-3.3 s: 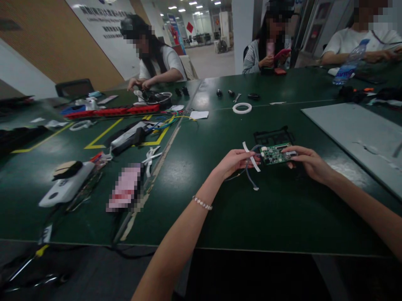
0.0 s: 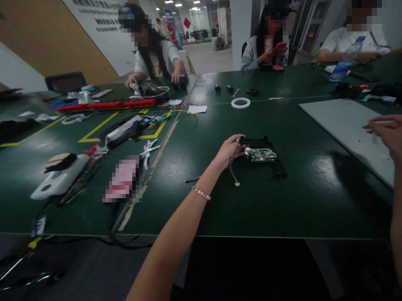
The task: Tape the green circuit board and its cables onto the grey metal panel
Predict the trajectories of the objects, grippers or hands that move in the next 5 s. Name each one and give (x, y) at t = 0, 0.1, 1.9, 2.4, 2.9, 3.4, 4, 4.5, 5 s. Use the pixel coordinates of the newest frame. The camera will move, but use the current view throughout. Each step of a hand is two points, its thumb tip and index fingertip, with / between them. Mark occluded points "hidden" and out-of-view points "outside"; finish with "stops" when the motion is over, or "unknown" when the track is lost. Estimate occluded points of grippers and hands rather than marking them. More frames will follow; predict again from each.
green circuit board with black bracket and cables: (260, 155) (261, 155) (263, 155) (263, 155) (267, 155) (263, 155) (261, 152) (260, 139) (261, 139)
grey metal panel: (358, 134) (358, 134) (358, 134) (358, 134) (358, 134) (358, 134) (368, 136) (359, 140) (307, 148)
white tape strip: (371, 130) (372, 131) (234, 150) (234, 150) (217, 153) (227, 155) (226, 154) (218, 149) (216, 149)
white tape strip: hidden hidden hidden (325, 109) (228, 150) (237, 153) (236, 152) (225, 143) (225, 143)
left hand: (241, 146)/(245, 135) (241, 146)/(243, 134) (243, 138)/(244, 139) (244, 138)/(245, 138) (246, 142)/(244, 145) (247, 145)/(243, 136) (250, 147)/(238, 132) (244, 139)/(238, 124) (245, 138)/(241, 121)
right hand: (369, 128)/(370, 122) (362, 124)/(366, 115) unknown

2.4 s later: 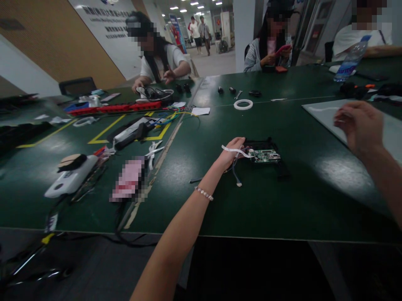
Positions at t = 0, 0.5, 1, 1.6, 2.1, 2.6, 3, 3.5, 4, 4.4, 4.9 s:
green circuit board with black bracket and cables: (265, 156) (267, 158) (264, 157) (264, 154) (264, 142) (265, 143) (259, 142) (254, 150) (259, 150) (259, 154) (260, 155)
grey metal panel: (363, 137) (363, 137) (363, 137) (374, 137) (364, 141) (310, 149) (269, 158) (263, 161) stops
white tape strip: (236, 150) (220, 153) (229, 156) (229, 155) (220, 149) (219, 150) (215, 149) (217, 150) (227, 157) (226, 155) (223, 155)
white tape strip: (328, 110) (230, 151) (239, 153) (238, 153) (227, 143) (227, 144) (224, 143) (225, 146) (236, 156) (234, 153) (230, 150)
left hand: (246, 139)/(247, 139) (248, 143)/(246, 146) (249, 146)/(246, 138) (252, 148)/(240, 133) (246, 140)/(241, 126) (247, 139)/(243, 122) (243, 138)/(240, 123) (242, 144)/(240, 131) (245, 145)/(240, 136) (235, 142)/(236, 135) (239, 133)/(241, 136)
right hand: (342, 113)/(342, 113) (228, 154)/(232, 146) (273, 135)/(277, 115) (338, 137)/(348, 137) (324, 147)/(329, 139) (298, 166)/(290, 149) (279, 189)/(264, 172) (288, 191)/(273, 182) (286, 173)/(274, 164) (282, 178)/(270, 174) (283, 182)/(269, 174)

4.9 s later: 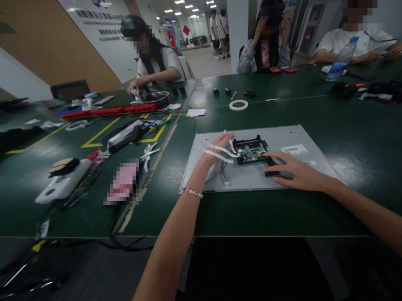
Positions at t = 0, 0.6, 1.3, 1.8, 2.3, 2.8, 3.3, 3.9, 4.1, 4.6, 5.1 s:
white tape strip: hidden hidden hidden (231, 132) (250, 139) (263, 154) (267, 161) (268, 158) (268, 159) (265, 161) (265, 161)
white tape strip: (218, 156) (219, 167) (219, 163) (226, 156) (231, 170) (232, 170) (244, 181) (239, 176) (240, 177) (244, 185) (243, 182)
white tape strip: (225, 150) (227, 164) (226, 157) (230, 148) (243, 165) (244, 169) (253, 179) (251, 175) (252, 176) (255, 181) (255, 181)
left hand: (233, 134)/(236, 136) (240, 145)/(238, 143) (236, 143)/(236, 138) (233, 127)/(238, 124) (253, 140)/(249, 122) (259, 153)/(258, 156) (258, 163)/(262, 161) (258, 158)/(260, 162) (257, 159)/(260, 161) (256, 164)/(258, 159) (256, 164)/(253, 166)
right hand: (277, 180)/(264, 172) (278, 184)/(265, 173) (269, 179)/(261, 169) (270, 163)/(262, 152) (254, 149)/(252, 153) (266, 154)/(265, 156) (270, 159)/(270, 158) (275, 156)/(274, 159) (274, 156)/(274, 158) (274, 159)/(271, 152) (273, 158)/(277, 156)

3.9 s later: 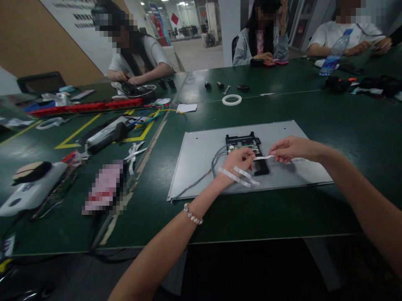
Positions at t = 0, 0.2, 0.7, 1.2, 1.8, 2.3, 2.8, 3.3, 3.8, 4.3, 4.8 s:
white tape strip: (234, 177) (234, 178) (239, 186) (238, 183) (229, 173) (228, 170) (231, 162) (234, 156) stops
white tape strip: (246, 176) (247, 176) (251, 181) (252, 181) (239, 168) (253, 136) (254, 136) (256, 136) (254, 138) (254, 139) (250, 140)
left hand: (254, 157)/(255, 162) (253, 158)/(255, 161) (251, 164)/(253, 158) (251, 164)/(249, 165) (249, 147)/(242, 153) (239, 142)/(238, 148) (242, 134)/(247, 128) (248, 136)/(250, 135) (247, 137)/(251, 135) (248, 138)/(251, 135) (247, 138)/(249, 131)
right hand: (271, 155)/(270, 158) (270, 155)/(269, 157) (270, 158)/(266, 151) (269, 157)/(273, 154) (252, 164)/(249, 166) (264, 142)/(263, 143) (258, 137)/(256, 138) (259, 140)/(258, 140) (261, 143)/(259, 138) (263, 145)/(263, 141) (269, 143)/(266, 139)

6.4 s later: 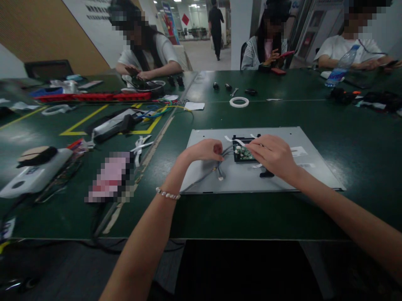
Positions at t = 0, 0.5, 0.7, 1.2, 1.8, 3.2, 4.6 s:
white tape strip: (258, 166) (258, 166) (258, 166) (258, 166) (258, 166) (263, 164) (265, 163)
white tape strip: (237, 141) (225, 155) (226, 156) (224, 157) (224, 158) stops
left hand: (222, 160)/(221, 156) (223, 147)/(223, 150) (223, 150)/(224, 151) (221, 150)/(222, 148) (217, 146)/(221, 143) (215, 146)/(218, 145) (216, 146)/(219, 145)
right hand: (252, 152)/(245, 150) (235, 162)/(233, 162) (233, 164)/(231, 164) (228, 178)/(223, 168) (230, 186)/(230, 181) (271, 166)/(270, 164) (274, 164)/(274, 165)

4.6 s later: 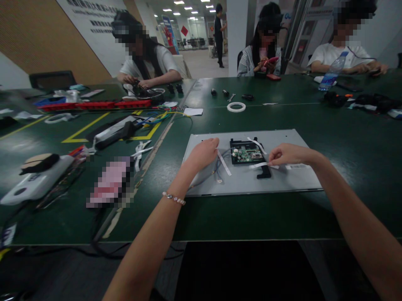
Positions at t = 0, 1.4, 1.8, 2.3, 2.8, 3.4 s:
left hand: (214, 150)/(217, 149) (259, 165)/(257, 173) (258, 168)/(251, 171) (249, 168)/(244, 172) (249, 172)/(244, 176) (250, 169)/(244, 173)
right hand: (271, 165)/(271, 167) (274, 163)/(271, 166) (271, 163)/(273, 161) (277, 162)/(279, 162) (279, 157)/(277, 156) (271, 164)/(268, 165)

